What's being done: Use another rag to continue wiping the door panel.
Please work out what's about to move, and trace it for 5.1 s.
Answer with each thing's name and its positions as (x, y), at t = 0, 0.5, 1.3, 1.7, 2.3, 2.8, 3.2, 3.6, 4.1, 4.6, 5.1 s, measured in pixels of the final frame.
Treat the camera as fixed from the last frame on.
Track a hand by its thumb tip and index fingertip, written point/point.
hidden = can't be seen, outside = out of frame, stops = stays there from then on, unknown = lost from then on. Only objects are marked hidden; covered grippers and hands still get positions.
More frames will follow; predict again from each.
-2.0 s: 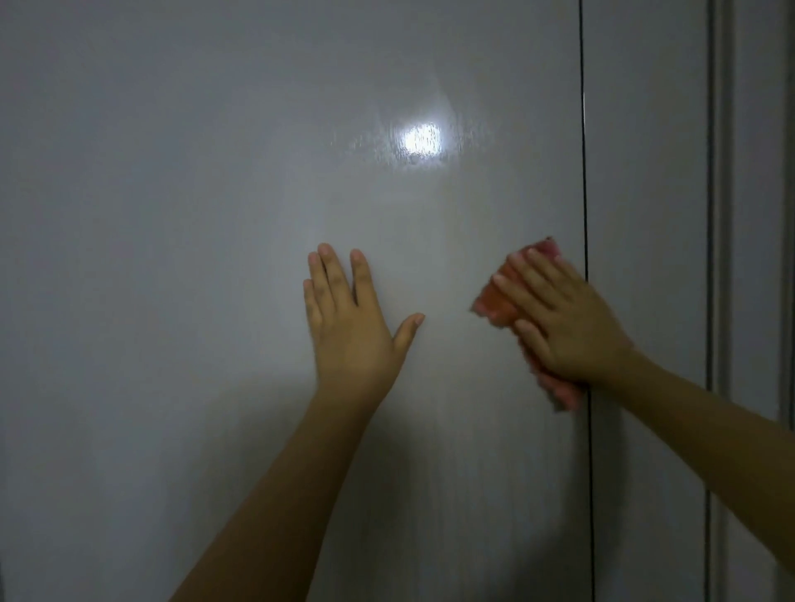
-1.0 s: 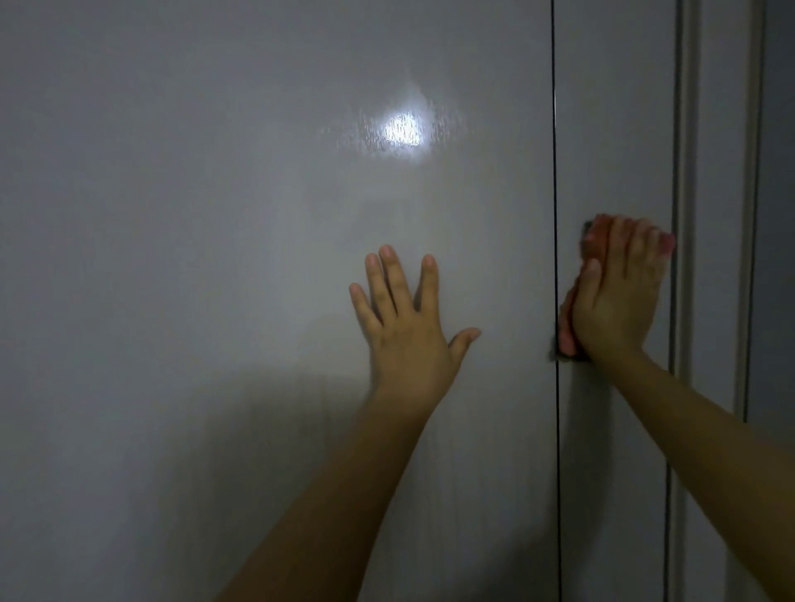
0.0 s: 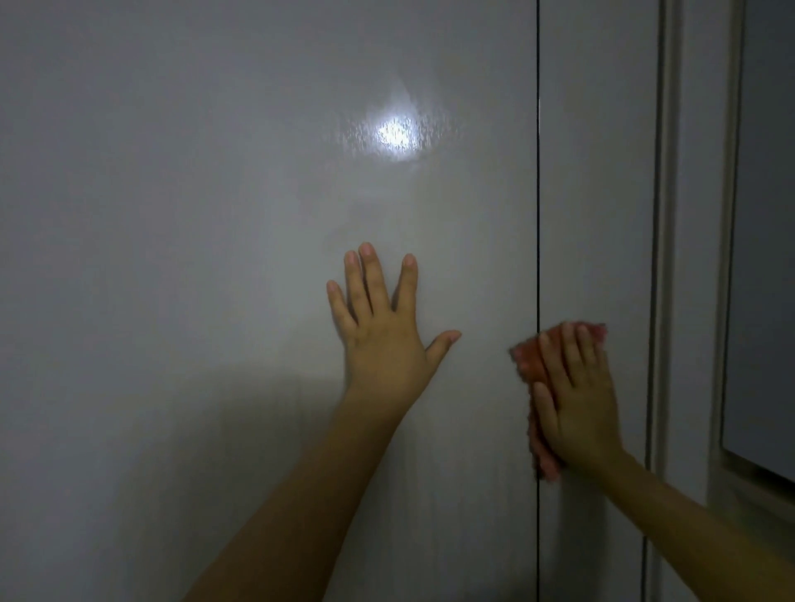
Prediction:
pink and green rag: (559, 391) (555, 421) (452, 414) (426, 419) (415, 390) (399, 376) (364, 382) (340, 378) (294, 392) (244, 385) (175, 395)
left hand: (453, 321)/(399, 254) (455, 320)/(400, 252) (340, 310)/(314, 256) (332, 311)/(308, 260) (335, 311)/(309, 261) (313, 308)/(295, 260) (244, 303)/(226, 261) (240, 303)/(227, 260) (161, 308)/(144, 263) (152, 309)/(134, 260) (49, 323)/(20, 274)
right hand: (536, 372)/(543, 325) (533, 402)/(537, 357) (428, 410)/(422, 361) (402, 414)/(393, 364) (394, 376)/(397, 325) (382, 356)/(401, 306) (340, 365)/(351, 312) (317, 363)/(318, 310) (273, 373)/(286, 321) (221, 366)/(238, 312) (147, 384)/(154, 326)

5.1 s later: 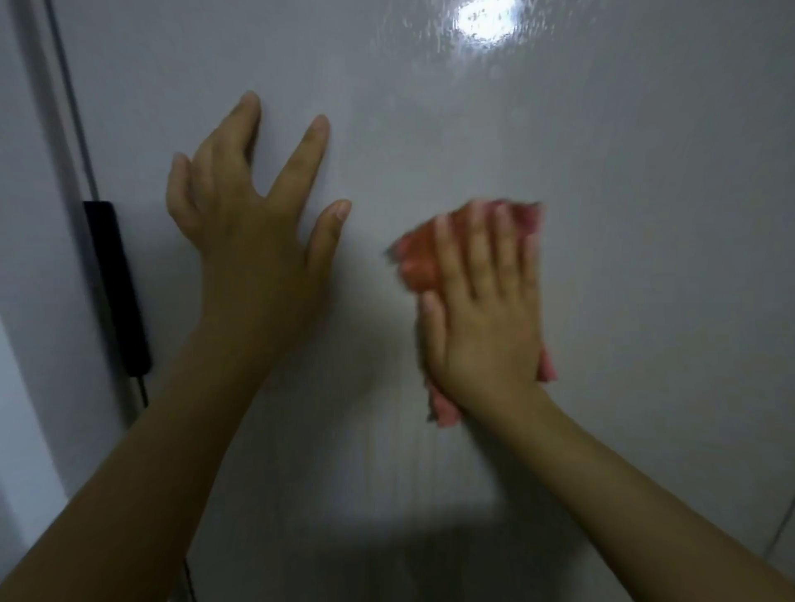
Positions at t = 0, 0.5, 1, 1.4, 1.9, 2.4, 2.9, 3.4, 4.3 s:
pink and green rag: (472, 303) (380, 322) (296, 337) (267, 371) (277, 454) (265, 474) (239, 470) (309, 439) (500, 456)
left hand: (335, 196)/(304, 124) (257, 233)/(234, 167) (146, 268)/(123, 204) (139, 321)/(89, 261) (131, 401)/(95, 347) (130, 416)/(107, 364) (279, 468)/(233, 428) (357, 444)/(337, 390) (527, 460)/(531, 414)
right hand: (429, 286)/(448, 214) (340, 310)/(334, 242) (254, 330)/(227, 268) (228, 370)/(199, 312) (249, 454)/(208, 411) (227, 488)/(196, 441) (332, 466)/(303, 425) (473, 465)/(477, 408) (646, 429)/(660, 373)

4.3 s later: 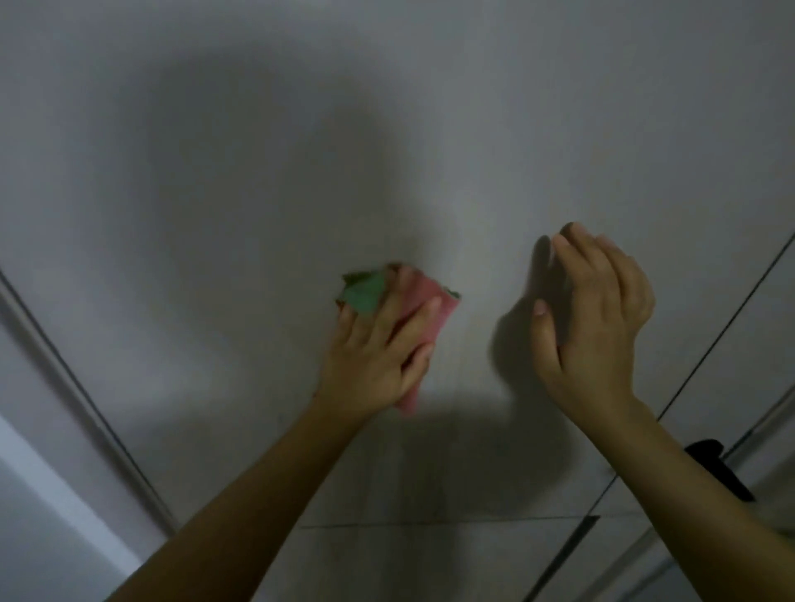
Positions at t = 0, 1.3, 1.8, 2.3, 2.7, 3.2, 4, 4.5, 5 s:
pink and green rag: (397, 325) (553, 344) (655, 329) (742, 311) (750, 342) (733, 383) (629, 437) (633, 444) (613, 450)
left hand: (426, 330)/(431, 284) (584, 335)/(614, 287) (706, 324)/(739, 279) (786, 316)/outside outside (766, 409)/outside (649, 459)/(724, 445) (675, 469)/(723, 441) (660, 461)/(686, 437)
right hand: (542, 296)/(564, 236) (707, 318)/(705, 254) outside outside outside (741, 470)/(725, 443) (721, 483)/(691, 472) (724, 480)/(696, 457) (725, 470)/(705, 481)

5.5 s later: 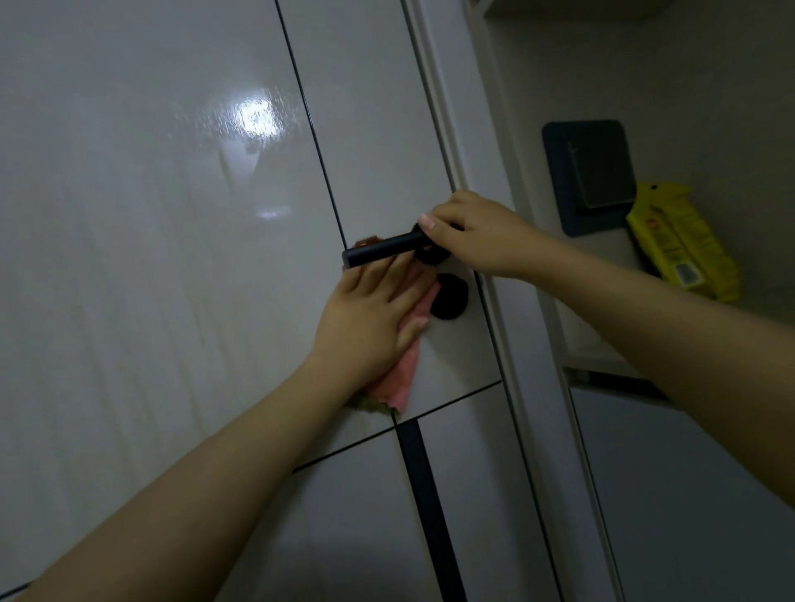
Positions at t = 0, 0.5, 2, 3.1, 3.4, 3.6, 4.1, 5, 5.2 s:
pink and green rag: (385, 328) (374, 337) (340, 356) (258, 234) (197, 211) (217, 336) (191, 361) outside (13, 284)
left hand: (421, 312)/(424, 264) (412, 325)/(414, 283) (383, 332)/(375, 281) (310, 221)/(307, 169) (246, 189)/(234, 135) (274, 316)/(278, 260) (243, 342)/(252, 286) (38, 223)/(14, 160) (66, 246)/(25, 181)
right hand: (418, 216)/(432, 249) (418, 218)/(426, 246) (426, 215)/(433, 249) (369, 220)/(397, 261) (351, 229)/(394, 269) (342, 240)/(394, 268) (333, 247)/(384, 268) (213, 306)/(217, 257) (209, 306)/(217, 259)

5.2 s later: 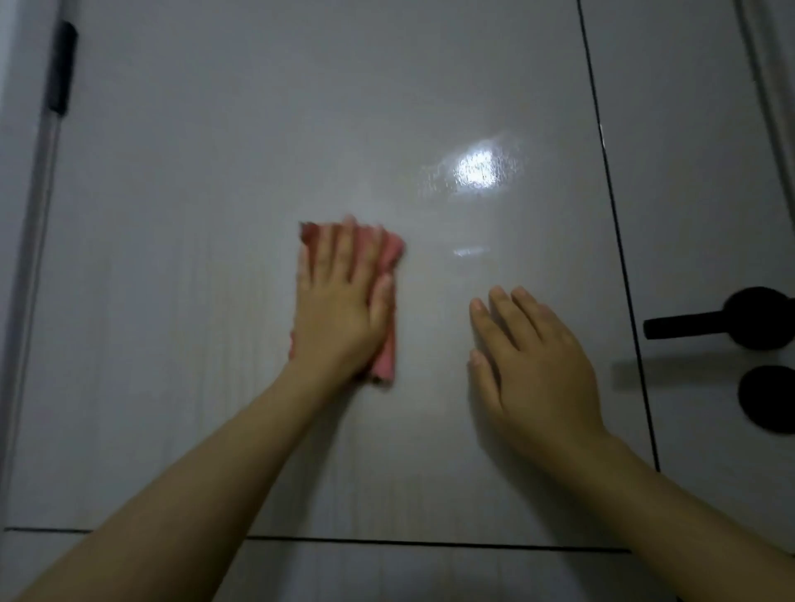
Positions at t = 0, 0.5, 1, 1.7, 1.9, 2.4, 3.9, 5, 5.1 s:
pink and green rag: (348, 300) (302, 283) (196, 249) (122, 295) (101, 304) (121, 337) (243, 359) (158, 461) (98, 445)
left hand: (385, 277)/(371, 226) (329, 254)/(311, 214) (217, 221)/(211, 179) (145, 274)/(145, 233) (122, 279)/(116, 235) (147, 311)/(141, 266) (278, 340)/(280, 292) (199, 440)/(206, 386) (140, 417)/(137, 368)
right hand: (481, 347)/(487, 303) (473, 355)/(484, 307) (266, 319)/(301, 265) (233, 325)/(300, 280) (244, 324)/(305, 289) (240, 328)/(302, 280) (364, 322)/(361, 282) (227, 402)/(232, 358) (226, 402)/(228, 355)

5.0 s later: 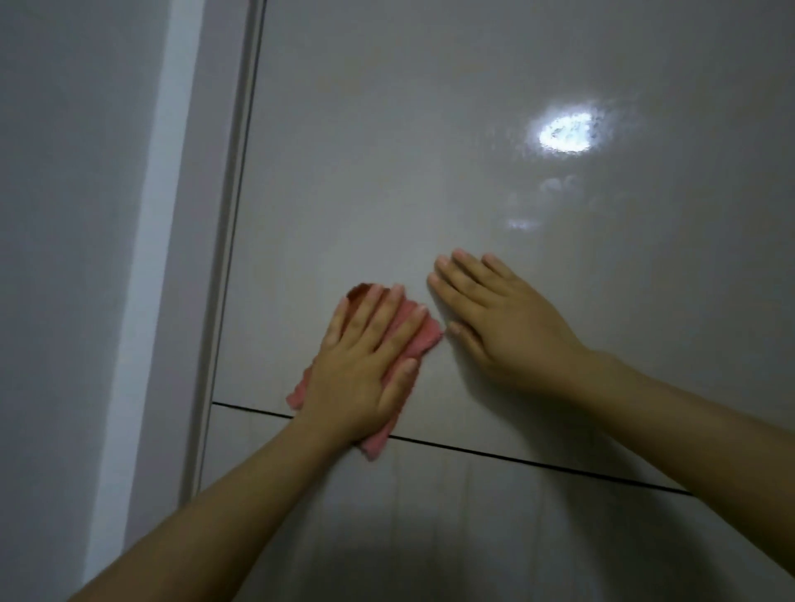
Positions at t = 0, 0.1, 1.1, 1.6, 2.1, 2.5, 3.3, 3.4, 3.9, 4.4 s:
pink and green rag: (368, 365) (308, 341) (336, 410) (446, 438) (516, 434) (606, 460) (716, 357) (717, 375) outside outside
left hand: (409, 352)/(411, 301) (347, 320)/(341, 273) (373, 390)/(367, 336) (497, 450)/(515, 395) (574, 449)/(603, 400) (673, 488)/(710, 438) outside outside outside outside
right hand: (452, 317)/(443, 276) (447, 318)/(438, 273) (436, 326)/(427, 277) (593, 327)/(576, 287) (666, 375)/(637, 320) outside outside outside outside outside

